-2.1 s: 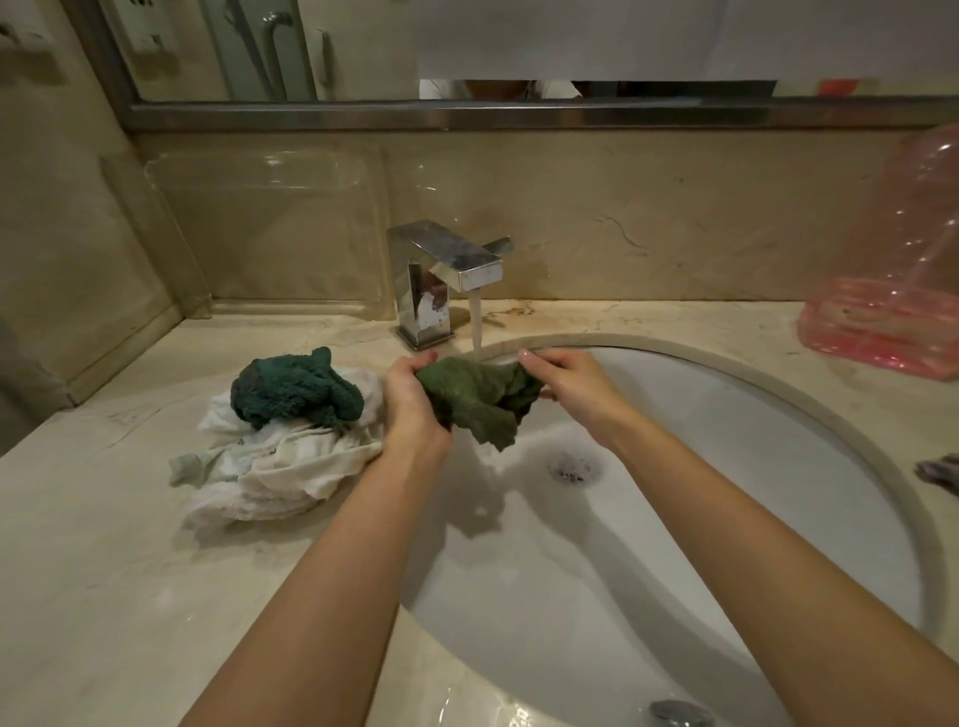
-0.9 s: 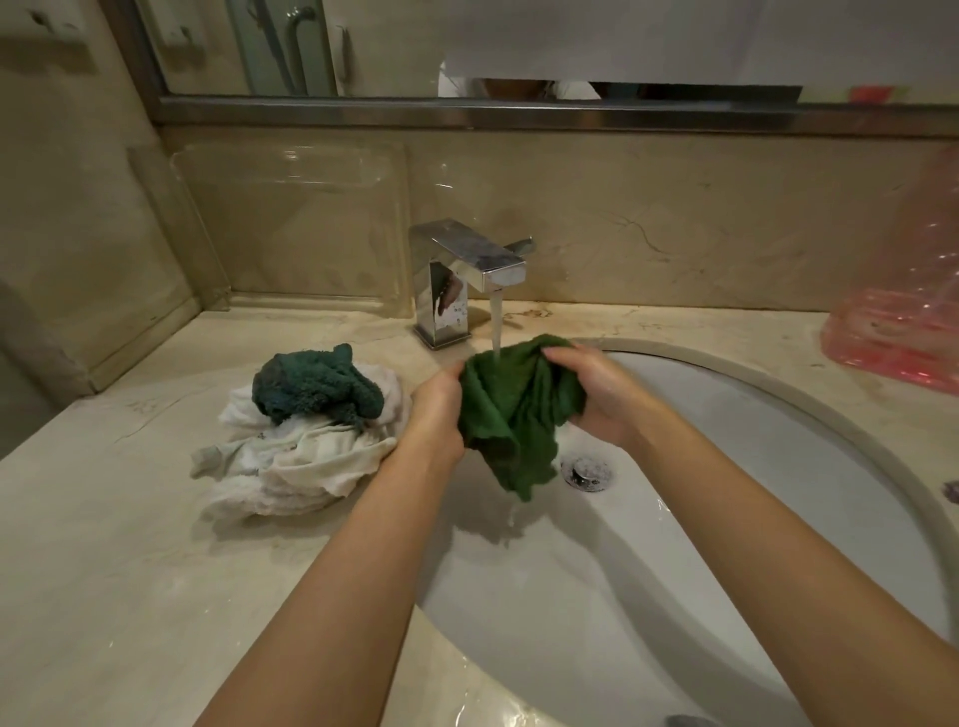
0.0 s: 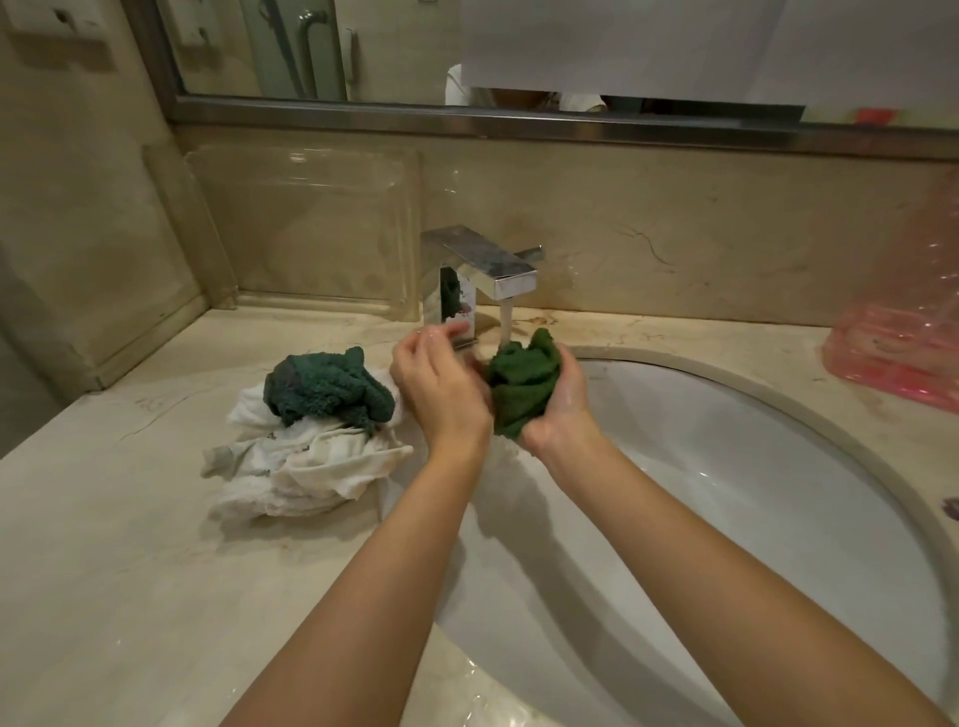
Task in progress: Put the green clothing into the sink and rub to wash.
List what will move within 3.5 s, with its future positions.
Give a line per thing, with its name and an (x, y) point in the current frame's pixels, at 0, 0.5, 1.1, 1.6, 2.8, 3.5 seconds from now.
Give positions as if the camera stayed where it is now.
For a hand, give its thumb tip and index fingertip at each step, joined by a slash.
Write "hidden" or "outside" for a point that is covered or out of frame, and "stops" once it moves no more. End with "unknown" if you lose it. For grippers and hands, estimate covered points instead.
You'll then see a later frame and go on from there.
green cloth: (523, 384) (501, 378) (508, 380) (513, 383) (592, 365) (569, 371)
left hand: (431, 329)/(471, 328) (446, 347)/(472, 350) (476, 334)/(528, 349) (497, 321)/(519, 337) (476, 343)/(518, 359) (531, 409)/(529, 341)
right hand: (537, 338)/(489, 348) (512, 342)/(492, 348) (538, 293)/(549, 248) (508, 328)/(486, 374) (585, 344)/(586, 348) (524, 382)/(538, 365)

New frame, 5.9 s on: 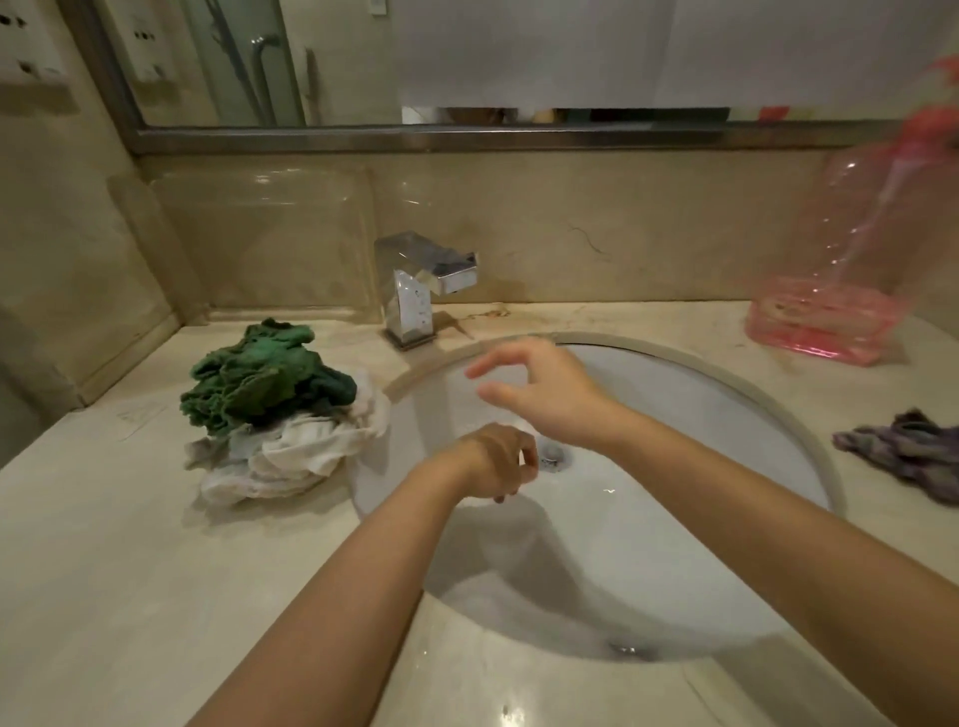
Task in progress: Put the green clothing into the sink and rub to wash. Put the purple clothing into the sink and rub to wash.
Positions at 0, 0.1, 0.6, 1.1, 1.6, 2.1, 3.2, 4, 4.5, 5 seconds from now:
purple patterned cloth: (914, 453) (914, 453) outside (575, 359) (447, 343) (458, 340) (455, 357) (449, 352) (458, 363) (485, 352)
left hand: (525, 471)/(526, 480) (544, 476)/(543, 485) (588, 503)/(593, 510) (598, 381)/(582, 357) (442, 321)/(446, 309) (458, 327)/(453, 325) (422, 321)/(407, 352) (432, 340)/(457, 348) (445, 338)/(426, 337) (469, 307)/(449, 347)
right hand: (478, 384)/(462, 374) (572, 398)/(555, 389) (825, 429)/(860, 422) (608, 268)/(606, 295) (456, 286)/(450, 233) (490, 312)/(473, 280) (480, 308)/(469, 308) (450, 309)/(439, 345) (470, 352)/(465, 353) (501, 295)/(476, 310)

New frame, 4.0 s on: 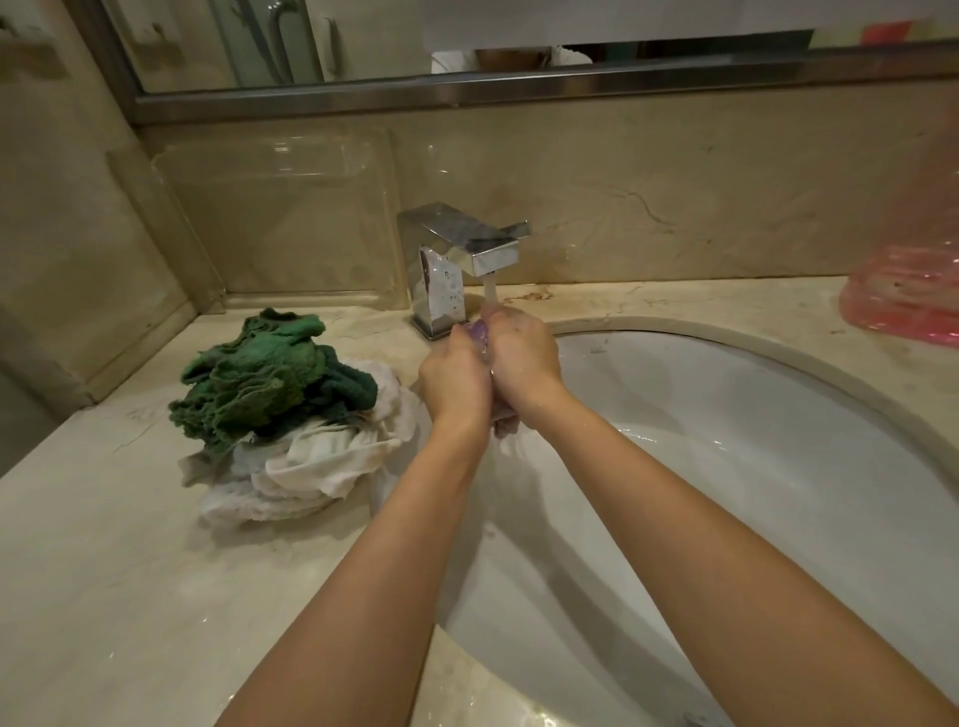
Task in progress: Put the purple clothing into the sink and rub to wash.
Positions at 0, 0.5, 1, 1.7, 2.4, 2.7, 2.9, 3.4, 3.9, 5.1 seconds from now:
purple patterned cloth: (482, 342) (502, 353) (533, 340) (540, 361) (510, 400) (544, 391) (538, 348) (500, 373) (529, 373) (533, 349)
left hand: (463, 329)/(492, 338) (477, 327)/(456, 325) (507, 291)/(482, 337) (472, 303)/(497, 361) (437, 298)/(469, 312) (507, 359)/(510, 376) (492, 331)/(523, 357) (459, 324)/(472, 344) (490, 331)/(480, 341) (497, 307)/(527, 332)
right hand: (484, 293)/(471, 336) (506, 342)/(501, 344) (544, 276)/(514, 293) (567, 280)/(541, 298) (507, 355)/(499, 379) (544, 250)/(508, 280) (512, 258)/(504, 258) (522, 369)/(520, 403) (531, 324)/(549, 341) (556, 302)/(507, 321)

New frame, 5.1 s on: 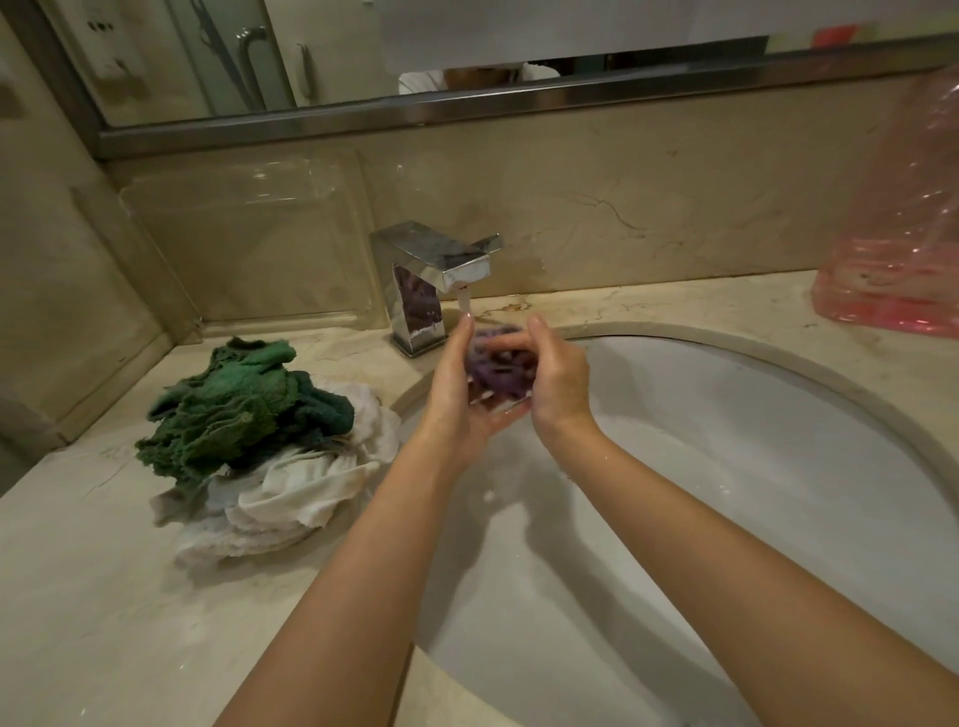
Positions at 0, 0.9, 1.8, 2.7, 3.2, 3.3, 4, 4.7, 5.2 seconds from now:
purple patterned cloth: (501, 364) (507, 379) (493, 391) (481, 429) (486, 384) (503, 375) (492, 374) (503, 371) (494, 403)
left hand: (473, 321)/(506, 344) (485, 352)/(499, 374) (468, 347)/(507, 373) (447, 349)/(476, 359) (444, 328)/(448, 343) (471, 361)/(445, 353) (447, 324)/(467, 334) (447, 338)/(455, 355) (456, 346)/(471, 364)
right hand: (530, 313)/(484, 335) (524, 345)/(527, 327) (507, 373)/(491, 336) (466, 333)/(463, 374) (495, 344)/(481, 365) (528, 325)/(513, 349) (518, 343)/(510, 357) (529, 333)/(531, 332) (501, 343)/(487, 355)

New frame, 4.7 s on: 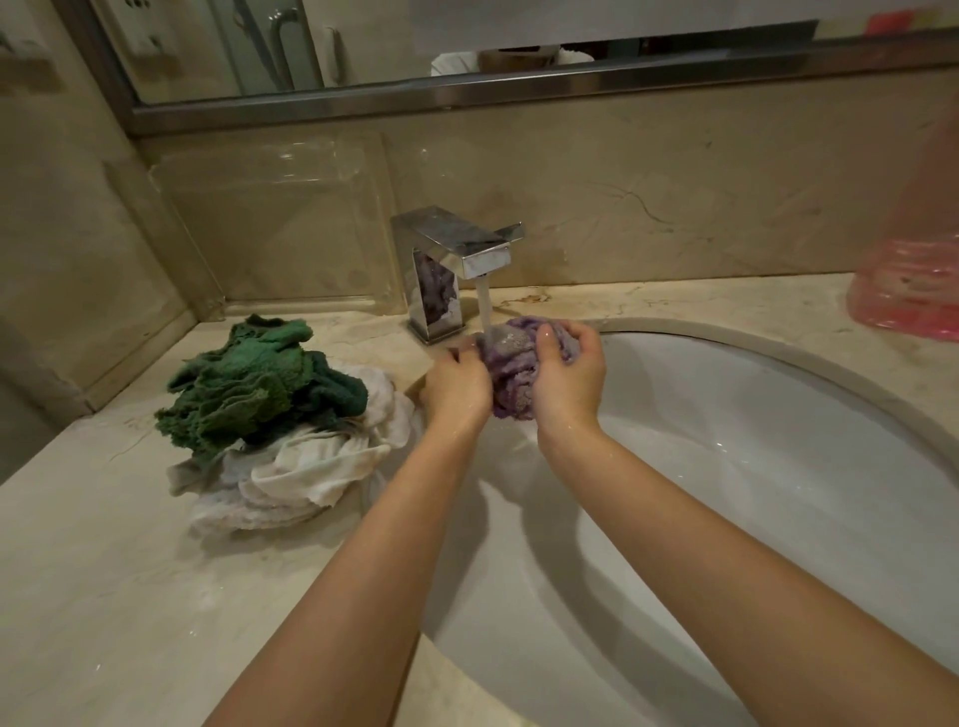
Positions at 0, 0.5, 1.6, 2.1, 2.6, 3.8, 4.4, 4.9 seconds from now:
purple patterned cloth: (518, 363) (508, 395) (513, 382) (509, 371) (504, 366) (522, 360) (479, 364) (493, 350)
left hand: (464, 327)/(471, 344) (473, 335)/(487, 354) (473, 324)/(497, 336) (471, 295)/(489, 327) (450, 304)/(541, 330) (478, 307)/(495, 327) (413, 319)/(442, 325) (465, 339)/(473, 335)
right hand: (547, 325)/(550, 324) (518, 334)/(504, 345) (495, 330)/(501, 339) (484, 329)/(484, 326) (484, 326)/(490, 343) (551, 294)/(511, 324) (485, 334)/(476, 331) (513, 345)/(507, 280)

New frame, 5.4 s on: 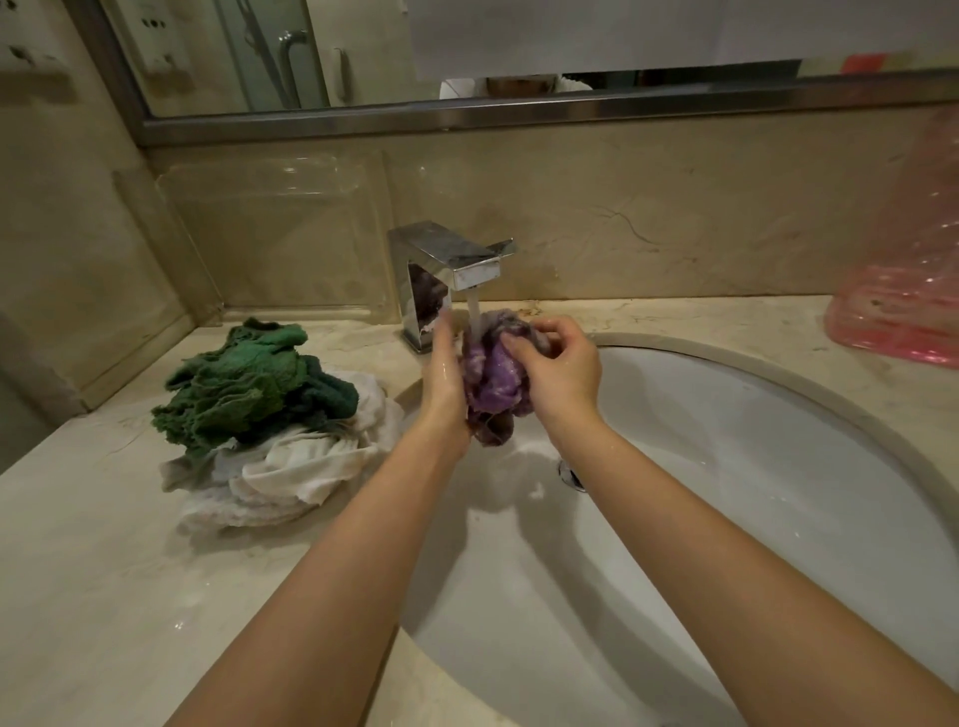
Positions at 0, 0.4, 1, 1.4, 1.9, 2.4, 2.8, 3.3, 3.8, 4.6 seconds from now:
purple patterned cloth: (496, 375) (486, 375) (501, 381) (479, 387) (477, 377) (476, 367) (486, 374) (616, 442) (599, 442) (623, 489)
left hand: (453, 310)/(501, 342) (451, 333)/(470, 339) (454, 324)/(491, 351) (452, 327)/(503, 336) (447, 343)/(471, 352) (429, 318)/(458, 336) (443, 333)/(457, 341) (604, 406)/(638, 375) (589, 444)/(582, 432) (591, 468)/(578, 451)
right hand: (504, 330)/(521, 327) (520, 383)/(512, 330) (515, 352)/(528, 325) (448, 341)/(470, 328) (434, 337)/(443, 374) (512, 299)/(526, 241) (485, 284)/(497, 249) (586, 477)/(589, 453) (610, 454)/(612, 455) (581, 525)/(610, 506)

